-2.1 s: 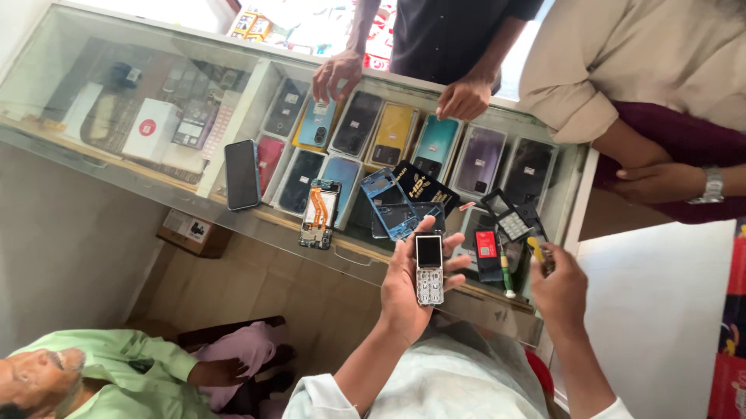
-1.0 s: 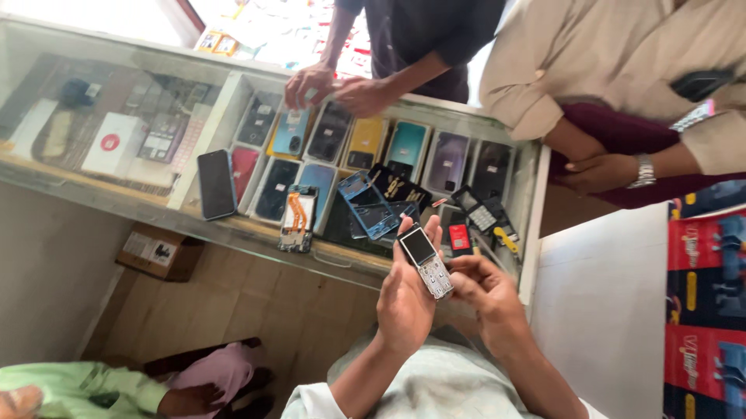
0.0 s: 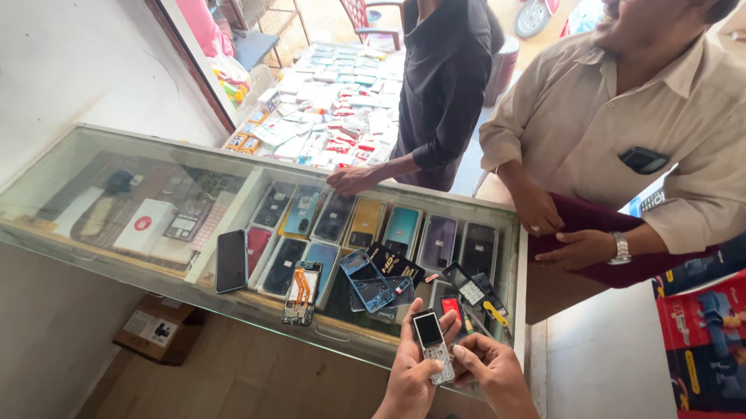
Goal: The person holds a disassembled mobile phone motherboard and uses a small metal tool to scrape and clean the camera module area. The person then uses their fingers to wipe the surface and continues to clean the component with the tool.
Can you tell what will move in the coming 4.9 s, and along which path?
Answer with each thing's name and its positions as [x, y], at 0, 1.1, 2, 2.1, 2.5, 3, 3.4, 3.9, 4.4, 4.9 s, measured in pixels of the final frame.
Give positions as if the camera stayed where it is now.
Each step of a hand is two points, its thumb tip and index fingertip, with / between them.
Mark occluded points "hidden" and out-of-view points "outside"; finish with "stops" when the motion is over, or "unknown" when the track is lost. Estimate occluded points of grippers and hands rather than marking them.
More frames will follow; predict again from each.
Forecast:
phone motherboard with screen: [434, 347] [456, 378] [448, 363] [449, 362] [449, 369] [455, 370] [463, 370] stops
white keypad membrane: [439, 364] [468, 362] [448, 344] [449, 344] [451, 353] [457, 353] stops
small metal tool: hidden hidden hidden hidden [470, 327] [469, 326] [494, 358] [490, 363] [490, 361] [495, 367]
left hand: [437, 368]/[418, 299] [423, 346]/[457, 363] [451, 356]/[461, 359] [453, 355]/[462, 360] [455, 362]/[463, 366] [459, 361]/[469, 365] [466, 365]/[472, 370] [466, 363]/[469, 359] [461, 364]/[463, 366] [463, 364]/[464, 363]
right hand: [458, 348]/[452, 353] [465, 340]/[464, 355] [462, 340]/[459, 329] [464, 338]/[458, 329] [464, 341]/[462, 348] [470, 341]/[466, 340] [477, 354]/[478, 342] stops

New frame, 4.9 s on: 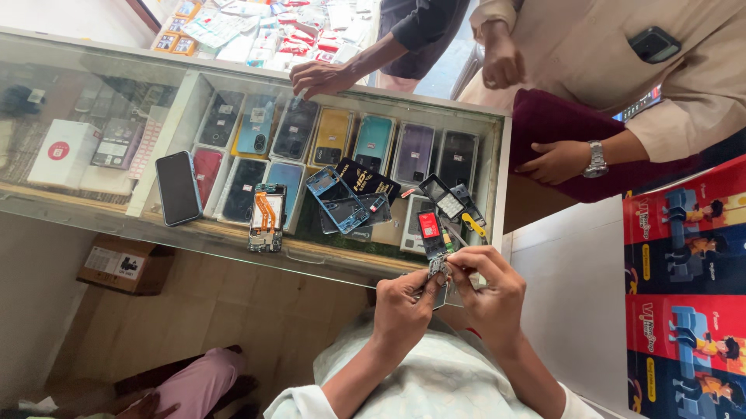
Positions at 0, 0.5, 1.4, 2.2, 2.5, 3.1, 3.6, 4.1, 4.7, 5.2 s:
phone motherboard with screen: [438, 280] [438, 278] [436, 282] [435, 286] [428, 284] [427, 279] [425, 277] [424, 279] [416, 282] [395, 276]
white keypad membrane: [438, 268] [438, 267] [435, 266] [435, 269] [428, 269] [425, 274] [425, 276] [424, 283] [424, 285] [477, 265]
small metal tool: [472, 277] [475, 273] [458, 269] [474, 267] [480, 266] [478, 277] [476, 270] [473, 278] hidden hidden
left hand: [440, 276]/[441, 275] [440, 277]/[440, 278] [436, 277]/[439, 280] [437, 276]/[438, 278] [427, 273]/[431, 273] [425, 275]/[428, 274] [420, 278]/[429, 267] [410, 278]/[425, 256] [411, 270]/[422, 265] [386, 263]/[398, 258]
right hand: [451, 265]/[454, 256] [452, 261]/[455, 256] [445, 264]/[452, 259] [443, 275]/[467, 265] [441, 273]/[434, 254] [440, 277]/[435, 267] [434, 281]/[436, 274] [435, 286]/[434, 281] [431, 288]/[431, 279] [482, 267]/[488, 257]

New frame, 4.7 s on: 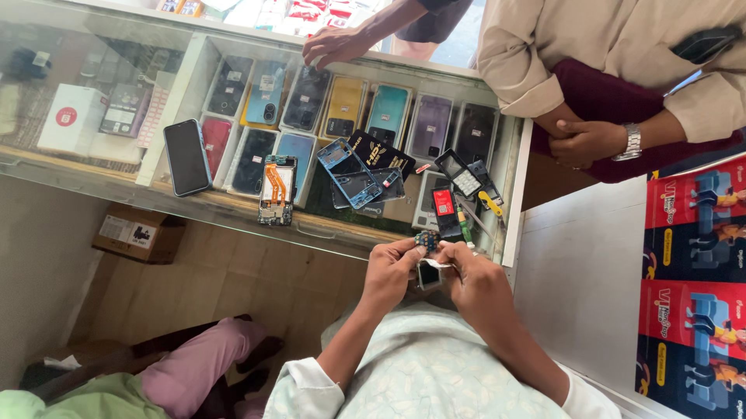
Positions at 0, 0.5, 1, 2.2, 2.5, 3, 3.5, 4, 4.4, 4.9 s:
phone motherboard with screen: [428, 260] [406, 253] [389, 251] [415, 284] [414, 284] [426, 272] [432, 300] [430, 291] [426, 272] [437, 270]
white keypad membrane: [436, 263] [491, 245] [497, 260] hidden hidden hidden hidden hidden hidden hidden
left hand: [423, 247]/[434, 242] [397, 240]/[410, 235] [380, 239]/[389, 231] [418, 257]/[424, 230] [412, 255]/[438, 255] [429, 272]/[447, 267] [435, 294]/[461, 298] [430, 284]/[454, 288] [428, 267]/[445, 266] [438, 264]/[452, 266]
right hand: [443, 266]/[444, 257] [496, 247]/[503, 237] [495, 259]/[514, 227] [433, 272]/[428, 245] [433, 274]/[427, 255] [454, 246]/[442, 235] [461, 257]/[458, 270] [459, 257]/[455, 268] [452, 268]/[448, 266] [477, 250]/[468, 254]

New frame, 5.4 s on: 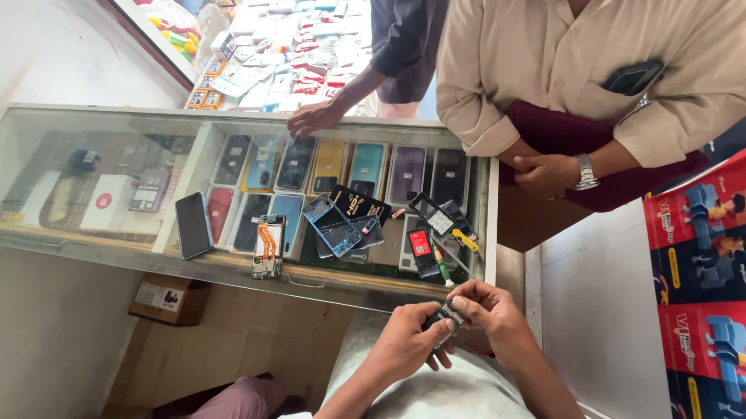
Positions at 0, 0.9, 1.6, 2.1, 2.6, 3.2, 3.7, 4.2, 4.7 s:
phone motherboard with screen: [444, 324] [432, 342] [415, 320] [409, 261] [385, 218] [396, 292] outside outside outside
left hand: [452, 321]/[456, 331] [435, 346]/[432, 359] [409, 307]/[411, 303] [397, 264]/[389, 234] [372, 212]/[372, 201] [379, 280]/[396, 264] [427, 409]/[445, 401] outside outside
right hand: [461, 301]/[455, 301] [451, 314]/[444, 311] [445, 313]/[445, 288] [436, 288]/[440, 245] [429, 214]/[412, 214] [414, 302]/[420, 288] outside outside outside

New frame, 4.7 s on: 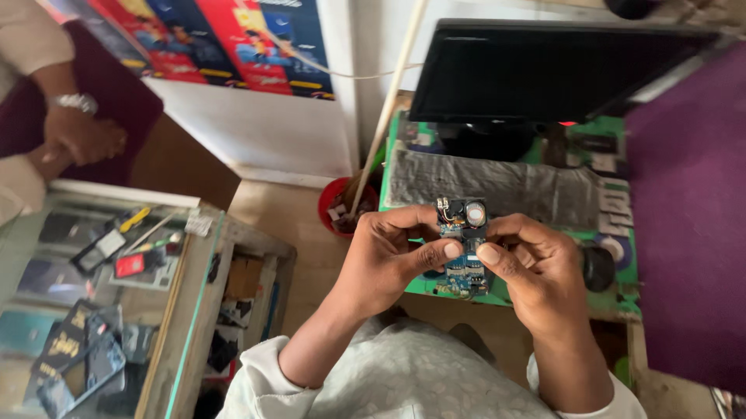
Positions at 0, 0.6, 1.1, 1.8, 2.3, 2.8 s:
phone motherboard with screen: [464, 246] [390, 226] [324, 222] [344, 236] [462, 351] outside
left hand: [456, 248]/[460, 229] [371, 218]/[391, 186] [314, 221]/[291, 176] [332, 240]/[327, 179] [453, 349]/[481, 302] outside/[517, 394]
right hand: [486, 251]/[480, 235] [406, 204]/[401, 209] [355, 211]/[345, 188] [382, 239]/[375, 216] [470, 352]/[468, 341] outside

